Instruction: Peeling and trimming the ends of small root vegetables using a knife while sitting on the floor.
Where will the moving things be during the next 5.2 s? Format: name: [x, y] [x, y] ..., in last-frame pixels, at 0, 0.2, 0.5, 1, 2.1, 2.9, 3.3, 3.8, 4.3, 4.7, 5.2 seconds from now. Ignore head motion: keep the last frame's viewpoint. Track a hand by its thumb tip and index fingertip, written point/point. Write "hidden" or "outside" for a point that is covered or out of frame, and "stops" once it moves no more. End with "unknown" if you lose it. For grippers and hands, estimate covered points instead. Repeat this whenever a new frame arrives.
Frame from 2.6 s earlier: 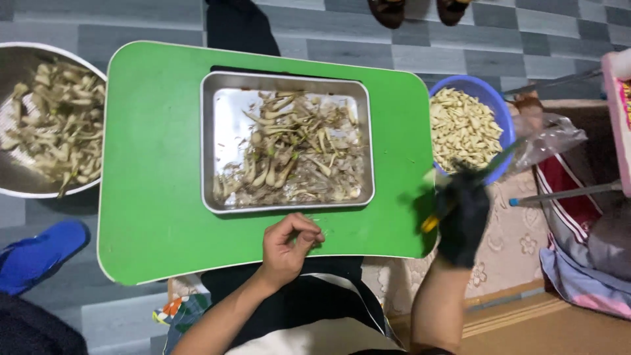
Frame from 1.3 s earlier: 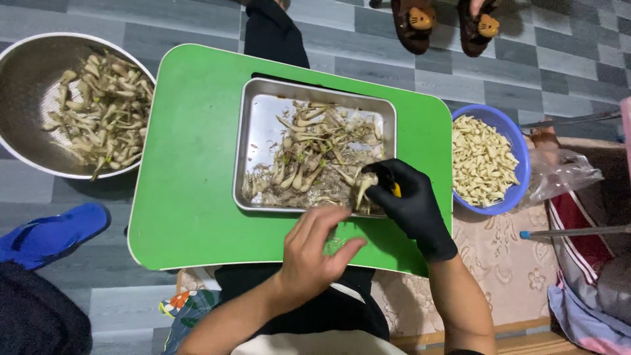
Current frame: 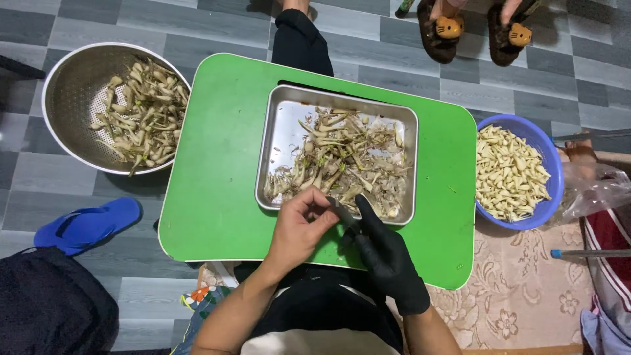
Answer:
yellow-handled knife: [353, 225] [356, 225] [361, 228] [366, 232] [360, 246] [368, 249] [364, 246] [358, 243] [354, 244] [356, 243] [377, 245]
slender pale bulb: [329, 206] [334, 208] [342, 209] [347, 211] [343, 216] [346, 222] [344, 221] [339, 222] [340, 223] [338, 222] [346, 216]
left hand: [340, 215]/[332, 213] [344, 220]/[335, 219] [343, 223]/[334, 227] [342, 227]/[329, 232] [344, 221]/[344, 209] [348, 227]/[349, 217] [345, 229]/[344, 218] [345, 232]/[340, 218] [343, 228]/[342, 219] [346, 230]/[340, 218] [341, 229]/[335, 225]
right hand: [360, 241]/[359, 199] [362, 242]/[360, 203] [368, 241]/[358, 205] [372, 247]/[376, 196] [363, 252]/[360, 215] [365, 252]/[360, 231] [364, 256]/[358, 219] [362, 253]/[351, 224] [357, 256]/[349, 218] [359, 251]/[347, 223] [380, 240]/[383, 209]

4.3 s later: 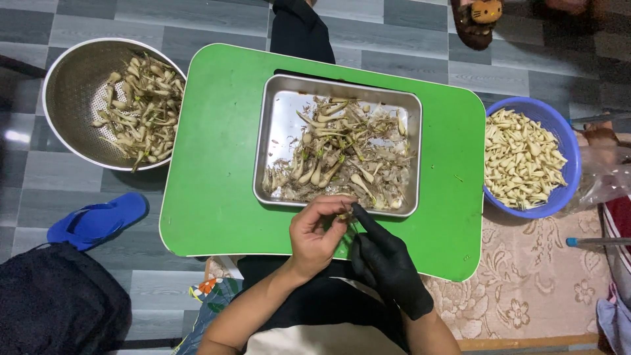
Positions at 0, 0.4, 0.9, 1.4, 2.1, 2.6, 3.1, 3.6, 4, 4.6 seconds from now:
yellow-handled knife: [359, 237] [360, 235] [383, 238] [381, 233] [355, 238] [356, 235] [358, 229] [367, 233] [383, 216] [369, 225]
slender pale bulb: [343, 216] [341, 215] [349, 209] [344, 207] [338, 213] [335, 216] [338, 221] [348, 217] [347, 240] [339, 204]
left hand: [346, 221]/[345, 211] [350, 223]/[343, 210] [344, 222]/[337, 218] [337, 217]/[331, 211] [344, 225]/[339, 207] [346, 226]/[339, 213] [351, 229]/[346, 218] [356, 223]/[355, 213] [356, 242]/[355, 233] [345, 206]/[346, 195]
right hand: [362, 249]/[353, 209] [364, 244]/[351, 215] [386, 232]/[389, 200] [382, 231]/[385, 193] [361, 250]/[354, 218] [361, 250]/[354, 216] [366, 245]/[366, 225] [371, 229]/[370, 219] [384, 212]/[385, 208] [369, 234]/[369, 194]

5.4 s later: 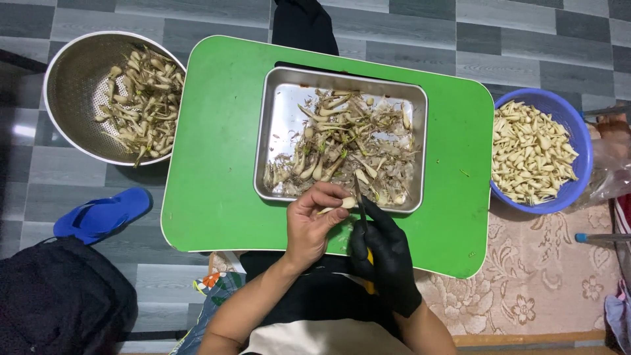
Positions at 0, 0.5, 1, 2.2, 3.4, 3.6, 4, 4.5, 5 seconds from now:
yellow-handled knife: [365, 229] [361, 224] [358, 226] [380, 226] [378, 221] [389, 224] [368, 241] [382, 223] [380, 224]
slender pale bulb: [345, 203] [344, 205] [342, 205] [348, 206] [355, 229] [348, 212] [347, 209] [345, 217] [339, 209]
left hand: [347, 214]/[338, 210] [345, 217]/[337, 211] [345, 218]/[335, 210] [348, 210]/[343, 201] [357, 229]/[348, 221] [346, 215]/[342, 209] [343, 211]/[337, 207] [341, 216]/[336, 212] [344, 208]/[340, 204]
right hand: [366, 234]/[360, 202] [367, 242]/[366, 198] [363, 245]/[360, 205] [383, 216]/[386, 178] [384, 212]/[382, 201] [395, 213]/[384, 189] [373, 239]/[361, 208] [381, 217]/[381, 186] [384, 222]/[375, 189]

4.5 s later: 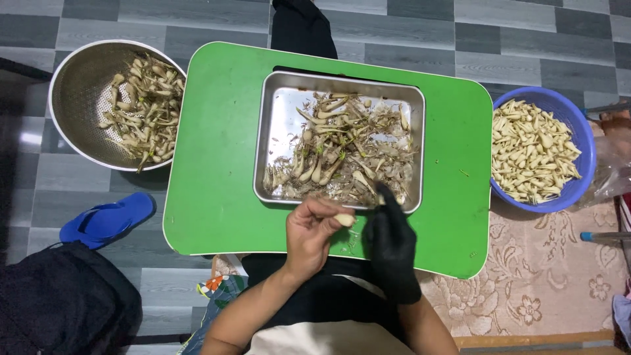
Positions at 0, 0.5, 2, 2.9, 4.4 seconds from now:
yellow-handled knife: [380, 225] [378, 225] [363, 234] stops
left hand: [339, 218]/[334, 214] [341, 210]/[337, 206] [348, 221]/[352, 216] [353, 231]/[351, 224] [355, 230]/[351, 232]
right hand: [379, 219]/[378, 188] [382, 224]/[373, 191] [372, 247]/[363, 218] [374, 251]/[365, 226] [367, 244]/[369, 230]

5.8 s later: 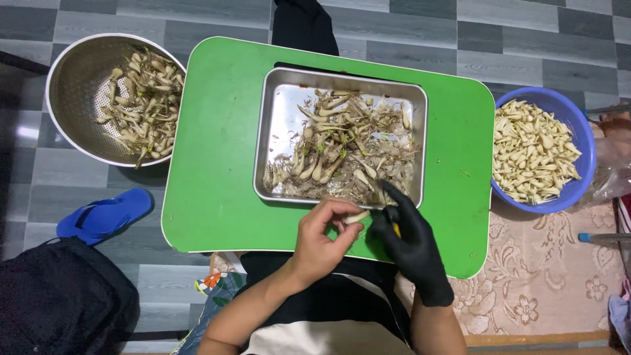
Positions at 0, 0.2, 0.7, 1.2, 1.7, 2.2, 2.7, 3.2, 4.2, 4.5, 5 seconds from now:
yellow-handled knife: [389, 215] [392, 217] [482, 205] [339, 170] [363, 171] [385, 179] [388, 187] [377, 192] [393, 190] [406, 190] [416, 196]
slender pale bulb: [356, 217] [365, 228] hidden hidden hidden hidden hidden hidden hidden hidden hidden
pale bulb with roots: hidden hidden hidden hidden [338, 172] [360, 188] [365, 185] [352, 189] [369, 196] [396, 173] [407, 183]
left hand: [364, 224]/[360, 214] [370, 232]/[370, 217] [350, 236]/[350, 231] [345, 234]/[340, 239] [341, 226]/[339, 224] [343, 214]/[333, 190] [328, 173]/[333, 161] [361, 202]/[344, 193] [349, 196]/[349, 201] [371, 218]/[370, 204] [370, 216]/[368, 212]
right hand: [379, 227]/[387, 185] [380, 219]/[383, 194] [482, 178]/[508, 150] [338, 182]/[345, 172] [359, 188]/[354, 173] [376, 191]/[369, 201] [376, 196]/[376, 198] [363, 209]/[364, 191] [366, 209]/[370, 200] [393, 186]/[390, 190] [399, 192]/[396, 201]

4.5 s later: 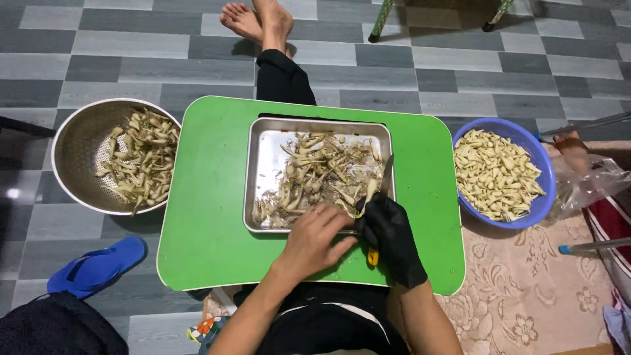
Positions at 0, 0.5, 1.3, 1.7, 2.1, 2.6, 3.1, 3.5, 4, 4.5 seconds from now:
yellow-handled knife: [380, 207] [389, 212] [361, 238] [353, 243] [357, 242] [342, 260] [336, 261] [344, 265] [339, 268] [346, 263]
pale bulb with roots: [370, 193] [380, 201] [348, 226] [338, 237] [318, 230] [320, 230] [319, 232] [317, 233] [318, 236] [315, 238]
left hand: [352, 234]/[350, 222] [350, 232]/[348, 229] [340, 245]/[338, 234] [339, 249]/[334, 241] [320, 233]/[315, 236] [325, 244]/[317, 216] [329, 247]/[322, 217] [328, 248]/[322, 219] [330, 248]/[323, 224] [320, 243]/[319, 227]
right hand: [368, 205]/[366, 209] [375, 210]/[373, 218] [348, 245]/[347, 245] [343, 251]/[342, 257] [358, 239]/[340, 232] [350, 268]/[339, 234] [343, 266]/[329, 239] [346, 260]/[337, 232] [341, 262]/[332, 235] [350, 259]/[345, 230]

